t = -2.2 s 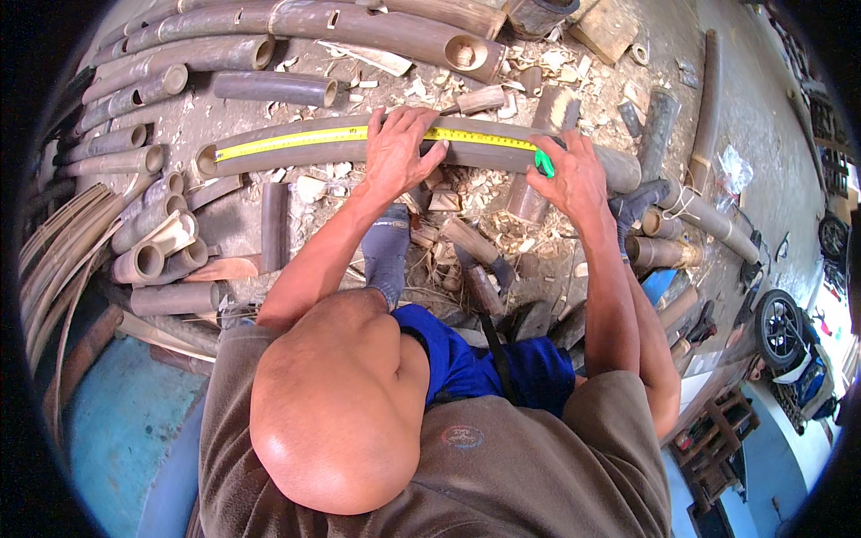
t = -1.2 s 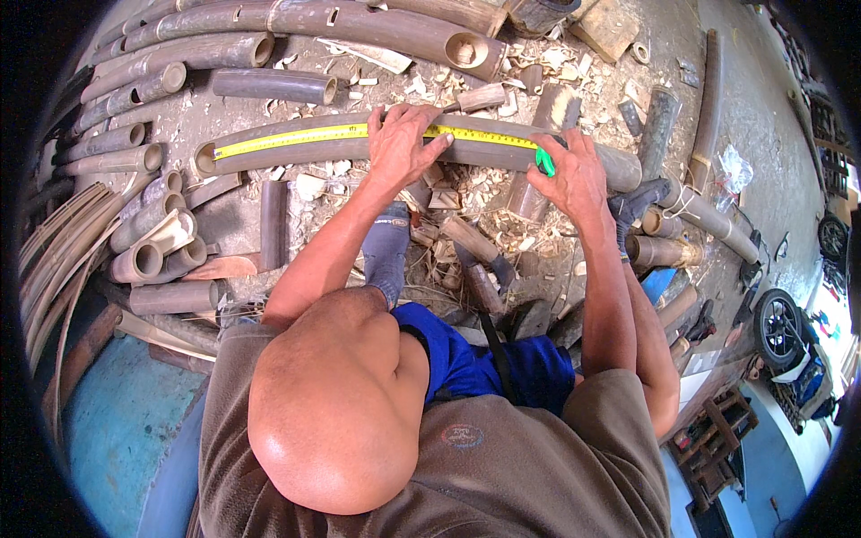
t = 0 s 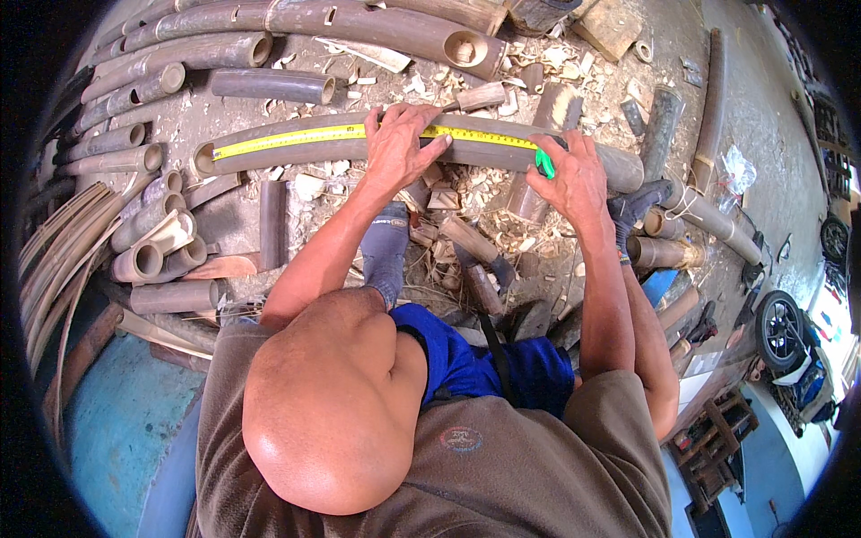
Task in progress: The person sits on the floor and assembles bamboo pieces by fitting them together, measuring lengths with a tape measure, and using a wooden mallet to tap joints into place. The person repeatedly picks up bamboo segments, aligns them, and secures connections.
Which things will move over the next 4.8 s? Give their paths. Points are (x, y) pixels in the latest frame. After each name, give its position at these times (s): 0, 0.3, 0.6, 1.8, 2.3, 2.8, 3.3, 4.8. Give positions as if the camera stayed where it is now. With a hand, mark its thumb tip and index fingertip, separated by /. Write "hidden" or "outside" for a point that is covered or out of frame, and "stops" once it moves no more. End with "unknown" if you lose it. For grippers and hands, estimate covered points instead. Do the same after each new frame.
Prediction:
long bamboo pole with notched end: (420, 140) (421, 140) (420, 141) (419, 136) (442, 135) (444, 136) (456, 131) (454, 135)
green and black tape measure: (549, 159) (549, 159) (549, 160) (550, 96) (534, 105) stops
curved knife with wooden handle: (478, 247) (478, 247) (478, 247) (478, 247) (475, 245) (549, 231) (572, 302) (502, 180)
left hand: (448, 142)/(437, 109) (447, 141)/(436, 111) (447, 141)/(435, 112) (454, 145)/(428, 107) (459, 146)/(423, 120) (490, 152)/(459, 120) (489, 147)/(461, 114) (484, 141)/(462, 110)
right hand: (535, 171)/(536, 138) (535, 172)/(536, 139) (535, 172)/(535, 139) (541, 108)/(556, 74) (450, 253)/(466, 220) (539, 230)/(571, 200) (579, 318)/(559, 278) (491, 174)/(494, 184)

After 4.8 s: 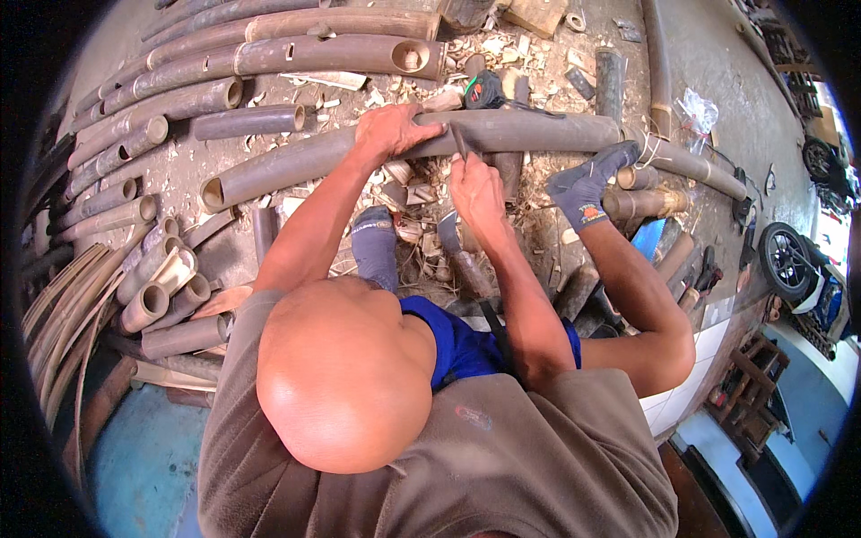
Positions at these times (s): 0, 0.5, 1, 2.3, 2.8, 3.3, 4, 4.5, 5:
long bamboo pole with notched end: (417, 136) (417, 137) (426, 134) (408, 137) (411, 138) (379, 138) (392, 135) (393, 136) (403, 136)
curved knife with wooden handle: (465, 161) (468, 163) (476, 222) stops
split bamboo slat: (326, 78) (326, 78) (326, 78) (326, 78) (326, 78) (329, 81) (277, 93) (227, 189) (201, 229)
left hand: (445, 134)/(421, 114) (446, 132)/(422, 112) (424, 158)/(424, 110) (425, 166)/(433, 120) (424, 137)/(414, 100) (336, 98)/(330, 80) (273, 106)/(273, 109) (242, 179)/(246, 182) (225, 227)/(208, 235)
right hand: (456, 161)/(462, 171) (459, 164)/(467, 176) (470, 218)/(489, 219) (496, 158)/(512, 121) (499, 168)/(496, 116) stops

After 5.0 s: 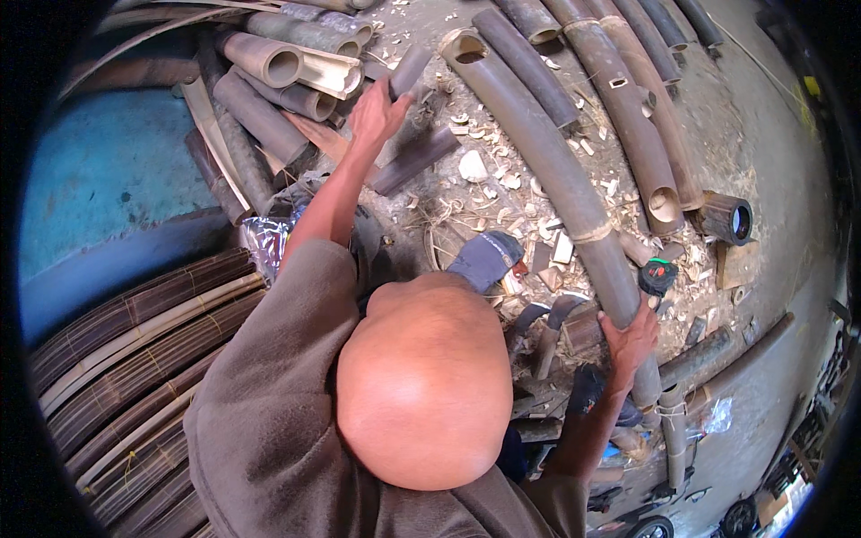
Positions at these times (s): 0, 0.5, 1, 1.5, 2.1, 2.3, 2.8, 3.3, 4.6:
long bamboo pole with notched end: (584, 219) (581, 214) (603, 208) (599, 210) (636, 190) (633, 189) (632, 185) (619, 194) (576, 205)
short dark bamboo tube: (416, 160) (421, 154) (432, 66) (470, 86) (480, 79) (472, 86) (456, 101) (469, 97) (469, 66)
medium dark bamboo tube: (527, 69) (527, 69) (527, 69) (527, 69) (527, 69) (528, 75) (480, 178) (455, 222) (455, 222)
split bamboo slat: (401, 81) (378, 110) stops
left hand: (406, 96)/(384, 81) (423, 170)/(410, 141) (451, 61)/(419, 59) (474, 116)/(461, 70) (476, 109)/(475, 63) (510, 94)/(534, 64) (491, 202)/(502, 163) (469, 125)/(459, 94) (455, 86)/(440, 72)
right hand: (603, 318)/(647, 291) (597, 296)/(635, 266) (613, 301)/(651, 273) (610, 304)/(650, 275) (634, 299)/(675, 278) (632, 302)/(674, 281) (633, 299)/(674, 278) (625, 300)/(664, 276) (592, 294)/(631, 267)

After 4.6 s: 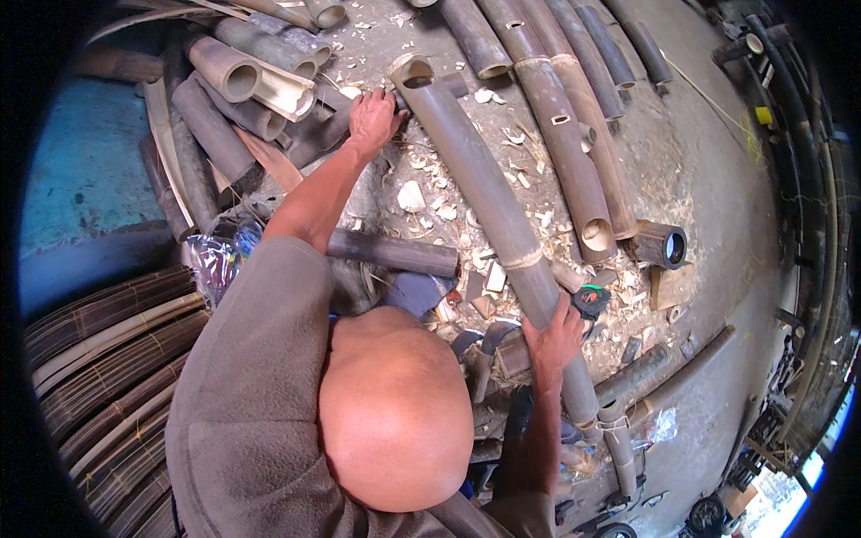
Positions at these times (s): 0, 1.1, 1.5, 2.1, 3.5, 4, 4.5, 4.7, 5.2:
long bamboo pole with notched end: (510, 235) (508, 235) (510, 234) (508, 236) (521, 251) (524, 242) (539, 254) (537, 258) (520, 279)
short dark bamboo tube: (417, 97) (410, 86) (416, 90) (416, 90) (421, 95) (409, 91) (430, 142) (432, 147) (427, 136)
left hand: (401, 116)/(389, 101) (390, 106)/(378, 89) (444, 130)/(434, 91) (480, 166)/(480, 134) (436, 119)/(426, 94) (402, 112)/(392, 90) (413, 169)/(410, 141) (413, 170)/(411, 143) (409, 158)/(406, 129)
right hand: (526, 320)/(564, 294) (518, 308)/(556, 277) (517, 307)/(557, 275) (585, 258)/(575, 267) (519, 312)/(560, 306) (529, 309)/(568, 285) (545, 329)/(582, 307) (546, 333)/(583, 311) (536, 356)/(572, 328)

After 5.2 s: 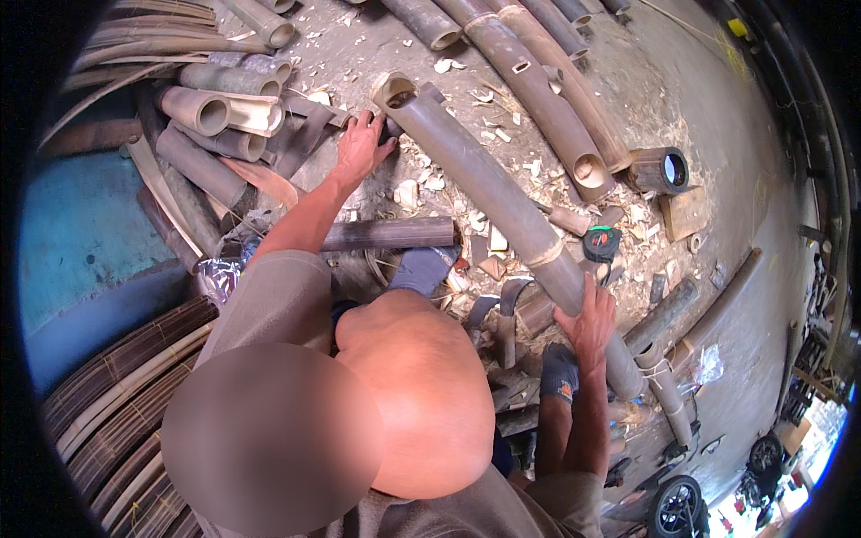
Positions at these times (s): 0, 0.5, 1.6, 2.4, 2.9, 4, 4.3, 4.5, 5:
long bamboo pole with notched end: (527, 234) (534, 236) (521, 222) (525, 222) (546, 234) (552, 212) (530, 224) (538, 224) (540, 227)
short dark bamboo tube: (404, 116) (400, 111) (400, 101) (387, 108) stops
left hand: (393, 141)/(383, 115) (389, 129)/(378, 108) (384, 127)/(375, 101) (476, 192)/(477, 129) (455, 170)/(483, 115) (482, 182)/(530, 157) (466, 195)/(515, 170) (477, 195)/(526, 172) (483, 207)/(531, 181)
right hand: (561, 310)/(590, 274) (554, 299)/(586, 266) (554, 298)/(585, 263) (546, 294)/(579, 260) (538, 294)/(582, 300) (508, 292)/(545, 305) (506, 294)/(544, 306) (510, 297)/(544, 309) (572, 301)/(612, 293)

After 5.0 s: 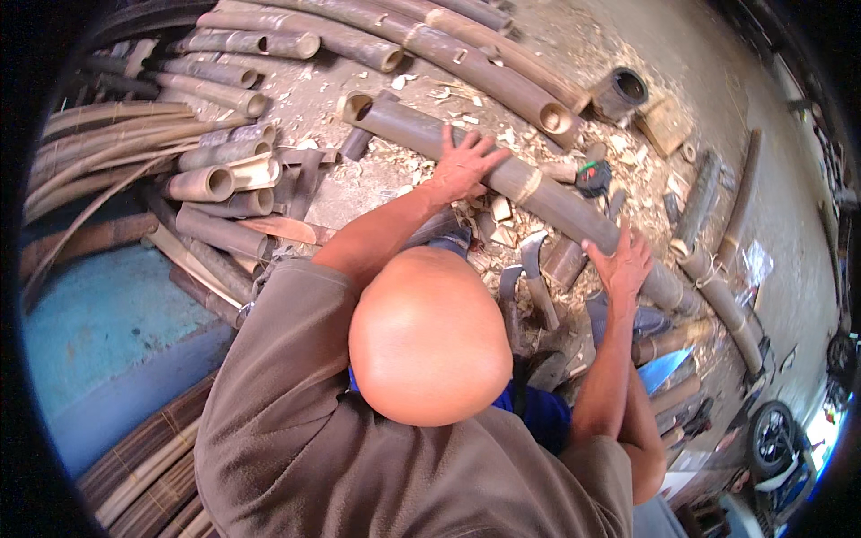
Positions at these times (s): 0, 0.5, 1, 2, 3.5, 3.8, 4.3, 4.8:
curved knife with wooden handle: (537, 282) (537, 282) (537, 282) (538, 273) (543, 292) (584, 258) (579, 250) (581, 260)
left hand: (477, 191)/(509, 151) (485, 194)/(515, 153) (486, 196)/(516, 154) (436, 240)/(440, 204) (563, 203)/(556, 176) stops
right hand: (590, 247)/(624, 225) (598, 260)/(621, 222) (598, 247)/(622, 219) (546, 266)/(560, 271) (528, 285)/(536, 289) (565, 252)/(557, 263) (558, 247)/(551, 262) (545, 246)/(538, 260)

